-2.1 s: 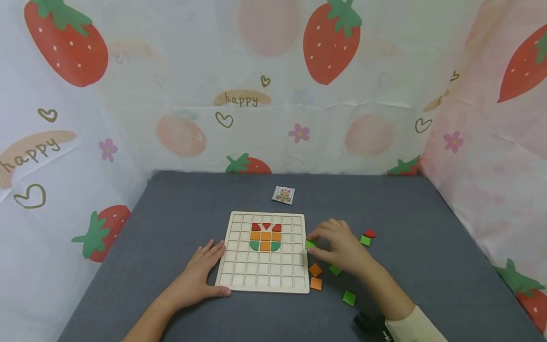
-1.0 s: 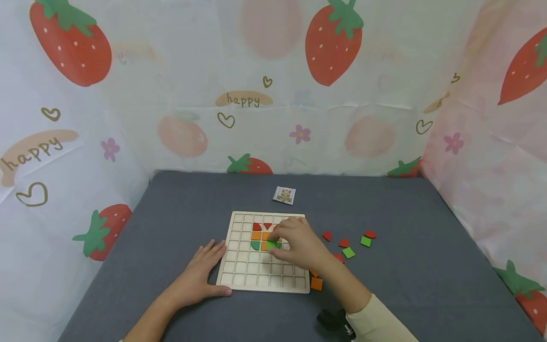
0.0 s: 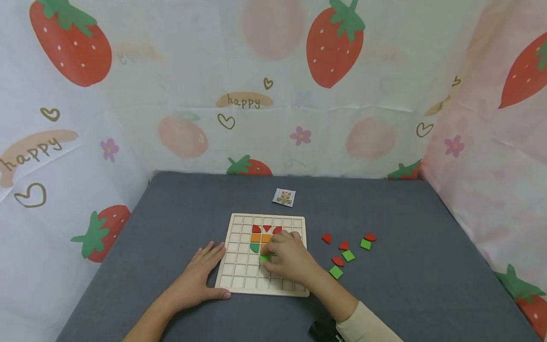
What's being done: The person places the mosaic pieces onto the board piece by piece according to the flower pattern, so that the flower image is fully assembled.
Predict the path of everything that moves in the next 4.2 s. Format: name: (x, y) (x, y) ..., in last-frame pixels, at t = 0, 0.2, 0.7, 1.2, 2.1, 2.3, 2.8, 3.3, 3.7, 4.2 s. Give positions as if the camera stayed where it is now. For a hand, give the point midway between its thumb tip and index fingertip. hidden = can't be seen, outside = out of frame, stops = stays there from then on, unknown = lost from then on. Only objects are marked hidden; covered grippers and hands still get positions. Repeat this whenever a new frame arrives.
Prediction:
right hand: (260, 254) (260, 254) (259, 253) (258, 254) (259, 255) (261, 252) (284, 236) (311, 227) (316, 228) (318, 233)

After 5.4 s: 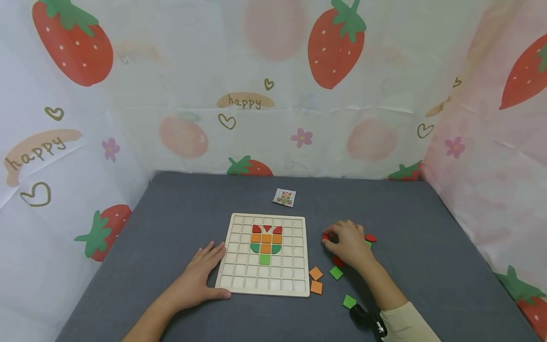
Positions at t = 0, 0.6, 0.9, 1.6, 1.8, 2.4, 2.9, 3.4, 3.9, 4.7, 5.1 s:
red quarter-circle tile: (326, 237) (314, 231) (301, 230) (267, 238) (260, 243) (253, 255) stops
right hand: (317, 233) (305, 228) (293, 228) (262, 235) (256, 239) (249, 250) (249, 252) (248, 253) (248, 254) (256, 247) (275, 244)

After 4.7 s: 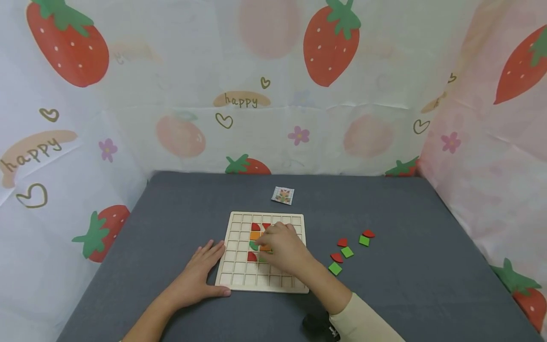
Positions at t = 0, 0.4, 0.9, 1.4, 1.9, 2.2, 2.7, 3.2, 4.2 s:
light green square tile: (335, 269) (335, 269) (335, 269) (335, 269) (335, 269) (335, 269) (335, 270) (319, 253) (242, 251)
right hand: (255, 245) (274, 241) (308, 245) (323, 253) (325, 261) (324, 263) (324, 266) (309, 249) (238, 245)

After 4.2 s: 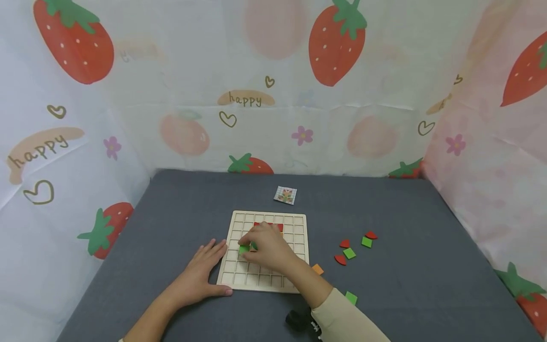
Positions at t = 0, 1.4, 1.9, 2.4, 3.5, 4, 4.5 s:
red quarter-circle tile: (340, 259) (340, 259) hidden hidden (336, 253) (301, 243) (265, 249)
right hand: (240, 244) (243, 247) (290, 235) (327, 247) (326, 249) (296, 241) (262, 246)

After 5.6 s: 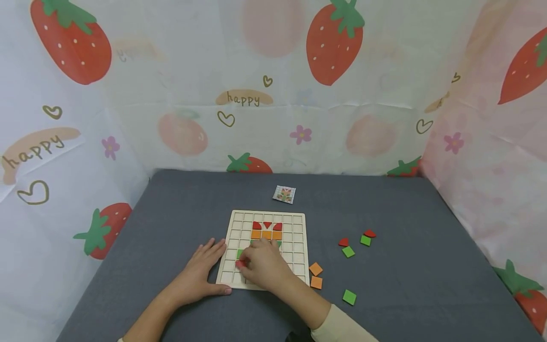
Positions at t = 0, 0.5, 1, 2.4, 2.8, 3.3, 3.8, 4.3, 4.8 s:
orange square tile: (316, 282) (316, 282) (316, 282) (316, 282) (316, 282) (316, 282) (315, 282) (311, 264) (268, 251)
right hand: (240, 259) (240, 260) (240, 261) (293, 251) (309, 269) (310, 279) (311, 278) (304, 260) (267, 249)

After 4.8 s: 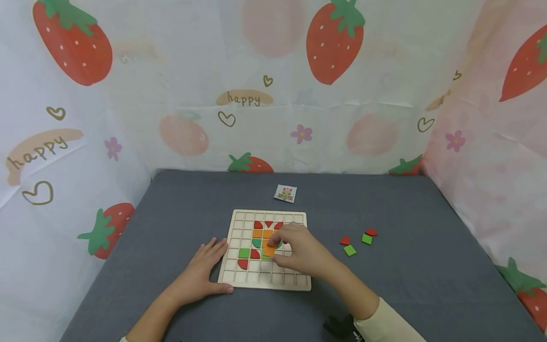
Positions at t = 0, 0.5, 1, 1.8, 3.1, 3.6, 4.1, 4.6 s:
orange square tile: (269, 250) (252, 262) stops
right hand: (268, 248) (250, 256) (253, 260) (253, 260) (338, 234) (339, 245) stops

